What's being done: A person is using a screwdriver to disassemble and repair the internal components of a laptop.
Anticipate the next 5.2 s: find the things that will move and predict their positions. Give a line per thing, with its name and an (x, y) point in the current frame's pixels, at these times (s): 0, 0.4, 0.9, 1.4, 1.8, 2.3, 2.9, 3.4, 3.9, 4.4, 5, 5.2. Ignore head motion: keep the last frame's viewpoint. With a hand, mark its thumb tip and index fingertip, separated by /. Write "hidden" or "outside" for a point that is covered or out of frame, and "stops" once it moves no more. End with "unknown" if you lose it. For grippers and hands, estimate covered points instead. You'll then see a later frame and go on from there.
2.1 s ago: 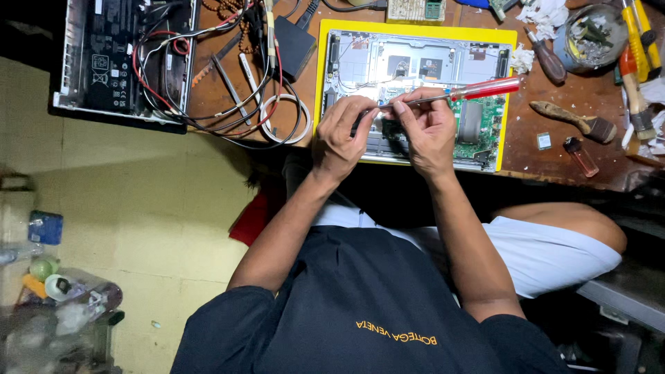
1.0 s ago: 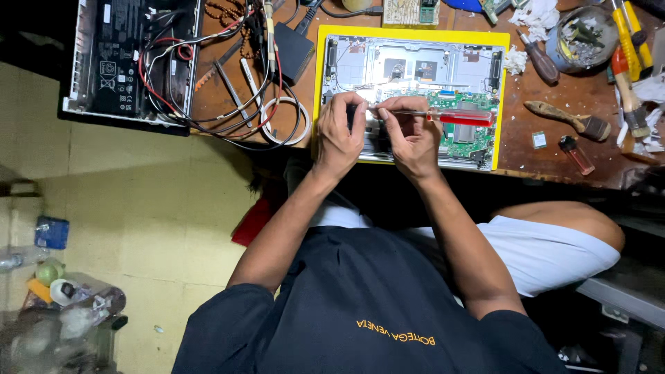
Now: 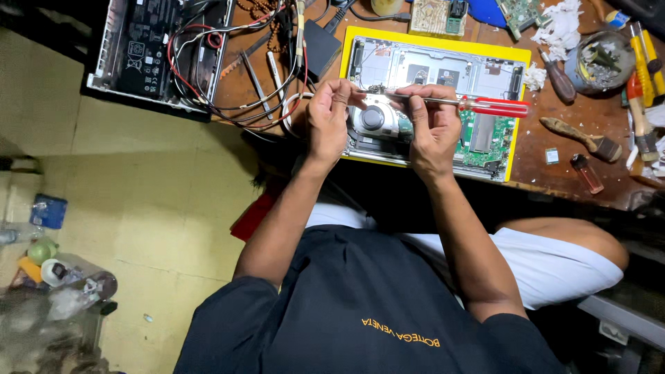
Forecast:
red-handled screwdriver: (449, 102) (450, 104) (446, 112) (429, 112) (421, 105) (377, 110) (350, 112) (356, 109) (358, 118) (355, 116) (381, 106) (458, 94)
left hand: (344, 81)/(355, 91) (349, 84)/(358, 94) (343, 86)/(353, 93) (334, 98)/(344, 104) (316, 108)/(303, 83) (325, 121)/(334, 104) (355, 140)/(349, 122) (341, 128)/(355, 143) (357, 129)/(353, 129) (356, 130)/(347, 122) (353, 123)/(364, 121) (379, 137)/(377, 111)
right hand: (416, 96)/(414, 94) (415, 98)/(415, 95) (402, 102)/(405, 99) (385, 109)/(387, 106) (382, 108)/(391, 103) (360, 127)/(359, 129) (347, 128)/(349, 128) (343, 125)/(330, 75) (327, 122)/(353, 98) (332, 126)/(356, 108) (363, 111)/(379, 105) (451, 87)/(476, 76)

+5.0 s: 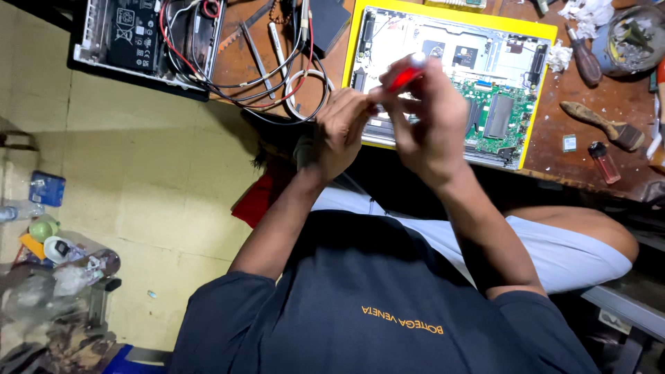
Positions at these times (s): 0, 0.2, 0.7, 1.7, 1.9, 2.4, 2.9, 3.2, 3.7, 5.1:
red-handled screwdriver: (395, 85) (483, 74) (501, 87) (505, 91) (507, 92) (509, 90) (508, 94) (502, 96) (524, 95) (393, 92)
left hand: (363, 103)/(374, 101) (389, 119)/(389, 91) (411, 99)/(420, 84) (426, 88)/(427, 63) (428, 85)/(432, 62) (427, 88)/(421, 77) (429, 87)/(432, 74) (423, 85)/(429, 81) (379, 61)/(390, 70) (337, 124)/(361, 109)
right hand: (376, 91)/(395, 85) (475, 66)/(504, 53) (464, 80)/(472, 79) (465, 78)/(470, 83) (462, 79)/(467, 84) (463, 78)/(471, 84) (460, 80)/(469, 85) (452, 81)/(465, 86) (481, 77)/(495, 82) (372, 105)/(371, 108)

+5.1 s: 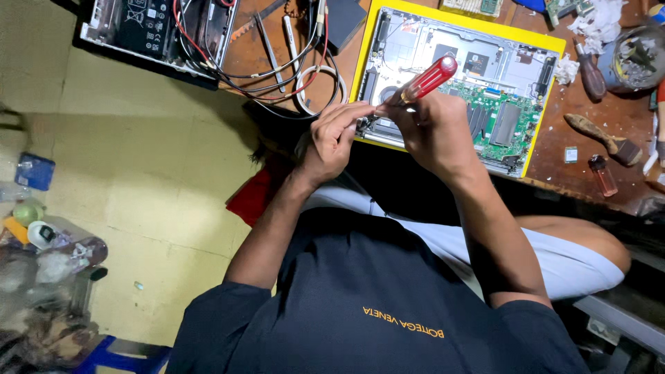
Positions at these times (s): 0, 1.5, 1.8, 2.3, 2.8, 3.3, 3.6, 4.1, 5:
red-handled screwdriver: (409, 93) (393, 101) (384, 96) (388, 106) (429, 93) (485, 112) stops
left hand: (349, 122)/(374, 109) (394, 134)/(393, 100) (381, 113)/(390, 115) (373, 114)/(378, 126) (385, 132)/(396, 99) (406, 117)/(424, 100) (413, 117)/(416, 95) (416, 117)/(409, 102) (414, 117)/(405, 109)
right hand: (387, 105)/(386, 108) (374, 114)/(402, 94) (370, 123)/(376, 76) (376, 118)/(392, 64) (407, 99)/(434, 80) (450, 108)/(455, 104) (454, 109)/(454, 108) stops

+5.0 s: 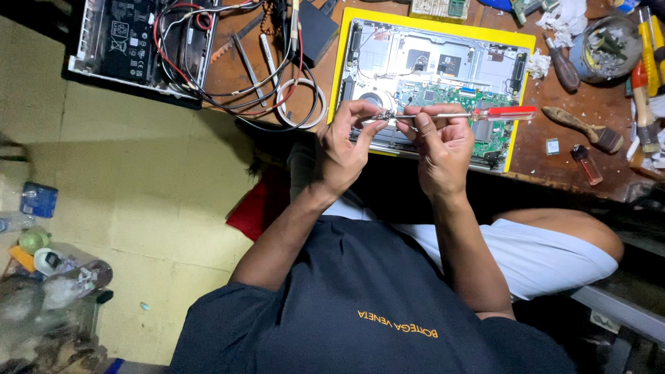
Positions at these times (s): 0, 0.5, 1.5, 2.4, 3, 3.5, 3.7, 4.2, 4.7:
red-handled screwdriver: (455, 115) (458, 116) (459, 122) (436, 123) (384, 87) (366, 94) (351, 100) (350, 90) (346, 93)
left hand: (384, 121)/(375, 113) (390, 126)/(379, 112) (343, 95)/(348, 95) (331, 100)/(334, 93) (313, 112)/(309, 96) (322, 113)/(326, 102) (343, 120)/(344, 104) (328, 113)/(352, 113) (340, 108)/(359, 109)
right hand: (421, 112)/(426, 111) (422, 113)/(427, 112) (406, 110)/(412, 111) (380, 110)/(388, 109) (361, 105)/(359, 106) (352, 112)/(344, 113) (342, 115)/(341, 112) (327, 101)/(315, 46) (315, 108)/(313, 57)

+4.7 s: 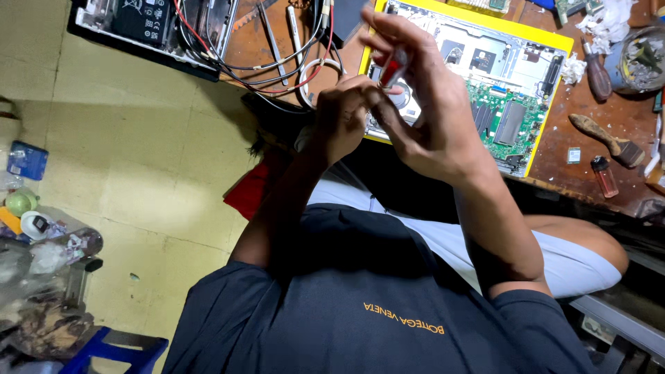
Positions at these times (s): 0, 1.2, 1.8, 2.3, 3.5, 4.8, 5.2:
red-handled screwdriver: (389, 75) (501, 83) (520, 106) (517, 105) (535, 118) (501, 110) (503, 94)
left hand: (372, 91)/(392, 94) (378, 118)/(412, 99) (438, 118)/(444, 101) (447, 119)/(443, 103) (408, 84)/(409, 88) (368, 82)/(369, 85) (327, 78)/(339, 69)
right hand: (365, 88)/(373, 30) (490, 68)/(503, 66) (487, 100)/(489, 100) (487, 98)/(489, 99) (496, 101)/(500, 105) (433, 95)/(444, 99) (441, 85)/(453, 86)

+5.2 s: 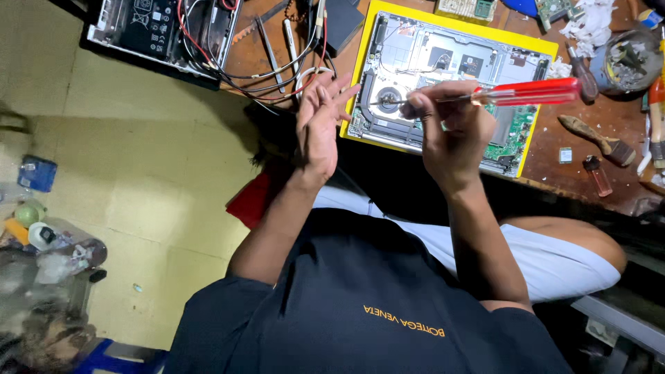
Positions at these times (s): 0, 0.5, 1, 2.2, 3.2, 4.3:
red-handled screwdriver: (478, 97) (402, 96) (379, 105) (377, 105) (364, 112) hidden
left hand: (318, 87)/(331, 78) (342, 106)/(351, 90) (351, 124)/(362, 114) (361, 120)/(380, 127) (361, 119)/(363, 127) (350, 121)/(343, 131)
right hand: (420, 89)/(432, 90) (373, 113)/(374, 118) (365, 123)/(367, 125) (357, 125)/(357, 67) (369, 117)/(371, 77) (356, 120)/(364, 95)

